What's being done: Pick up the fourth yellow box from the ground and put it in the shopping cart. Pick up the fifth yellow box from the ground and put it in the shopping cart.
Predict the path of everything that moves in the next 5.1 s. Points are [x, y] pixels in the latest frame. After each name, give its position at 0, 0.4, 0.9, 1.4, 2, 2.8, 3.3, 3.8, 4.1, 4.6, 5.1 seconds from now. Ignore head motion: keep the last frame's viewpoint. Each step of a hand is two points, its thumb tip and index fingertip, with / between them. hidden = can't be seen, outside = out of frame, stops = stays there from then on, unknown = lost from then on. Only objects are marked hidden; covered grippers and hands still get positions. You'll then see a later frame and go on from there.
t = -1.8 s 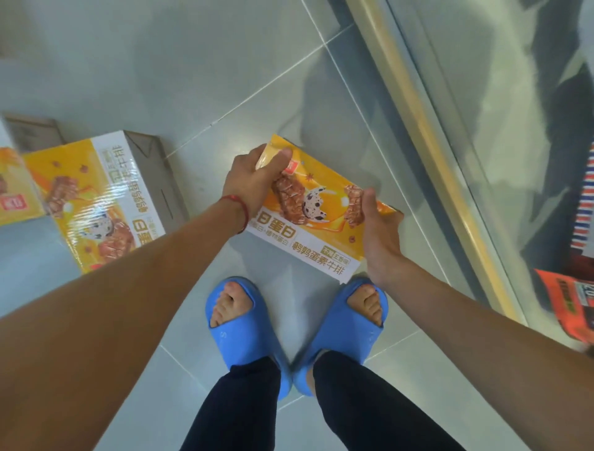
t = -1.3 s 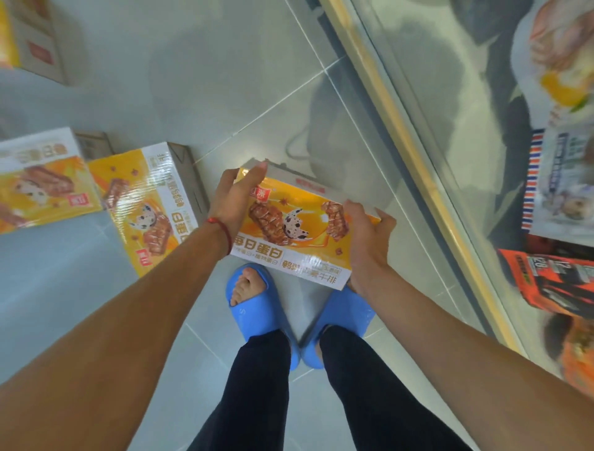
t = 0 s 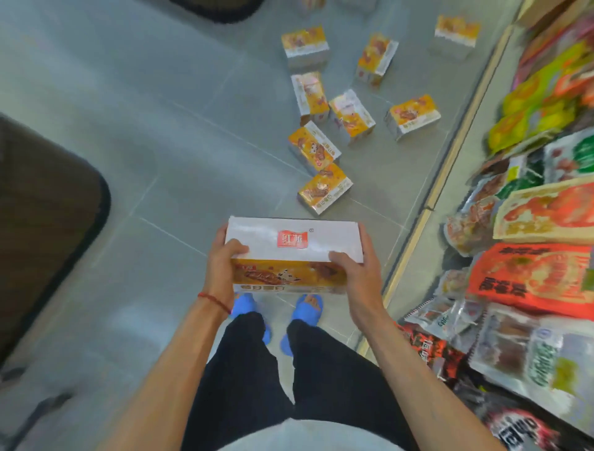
yellow and white snack box: [292, 253] [119, 370] outside outside outside outside outside outside stops
left hand: [246, 252]/[249, 228] [28, 421]/[48, 358] outside outside unknown
right hand: [332, 255]/[344, 226] [159, 361]/[174, 304] outside outside outside outside outside outside outside outside outside

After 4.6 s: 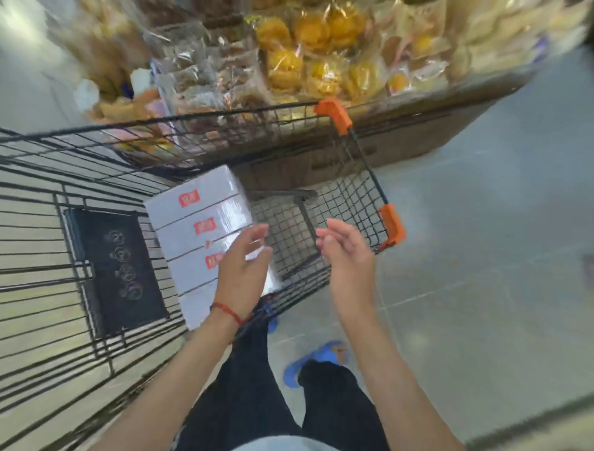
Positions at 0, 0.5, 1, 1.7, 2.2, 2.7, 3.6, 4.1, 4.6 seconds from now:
left hand: [267, 247]/[270, 227] [525, 316]/[552, 300] outside outside outside outside outside outside outside
right hand: [328, 240]/[324, 225] [588, 344]/outside outside outside outside outside outside outside outside

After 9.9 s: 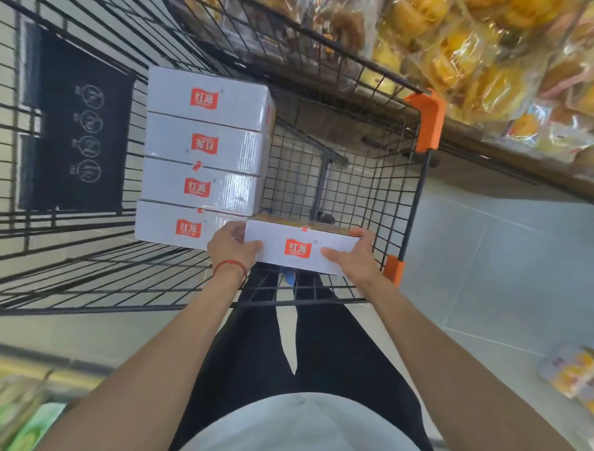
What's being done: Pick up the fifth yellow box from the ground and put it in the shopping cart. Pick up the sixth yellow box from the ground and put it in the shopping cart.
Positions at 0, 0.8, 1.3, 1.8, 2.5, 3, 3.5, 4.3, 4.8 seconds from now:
yellow and white snack box: [299, 245] [295, 241] [296, 224] stops
left hand: [266, 238]/[249, 227] [262, 237]/[259, 227] [366, 300]/[376, 295] outside outside outside outside outside [593, 371]/[591, 360]
right hand: [325, 253]/[349, 231] [348, 250]/[355, 236] [440, 373]/[448, 364] outside outside outside outside outside [569, 391]/[555, 394]

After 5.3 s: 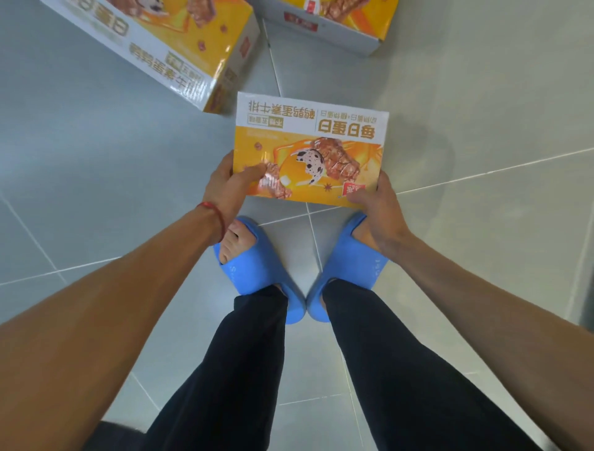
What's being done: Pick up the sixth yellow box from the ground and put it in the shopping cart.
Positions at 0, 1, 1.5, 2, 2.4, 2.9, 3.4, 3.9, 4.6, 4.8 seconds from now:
yellow and white snack box: [310, 151] [282, 169] hidden hidden hidden hidden outside outside outside outside
left hand: [263, 167]/[259, 158] [185, 149]/[182, 154] unknown
right hand: [342, 201]/[349, 174] [351, 146]/[397, 93] unknown

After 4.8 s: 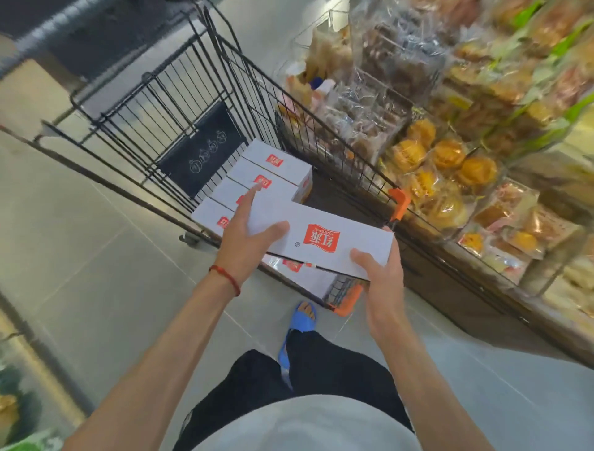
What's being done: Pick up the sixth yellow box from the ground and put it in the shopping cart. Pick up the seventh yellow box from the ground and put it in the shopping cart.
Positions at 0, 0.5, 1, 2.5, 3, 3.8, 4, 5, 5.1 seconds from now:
yellow and white snack box: [320, 237] [322, 210] [327, 232] [310, 236] [310, 236] hidden hidden hidden hidden
left hand: [288, 221]/[261, 187] [304, 205]/[294, 170] [312, 226]/[307, 194] [296, 243]/[300, 223] [320, 298]/[334, 291] outside outside outside outside
right hand: [352, 253]/[377, 230] [330, 227]/[370, 216] [331, 250]/[365, 244] [323, 262]/[338, 257] [323, 354]/[338, 350] outside outside unknown

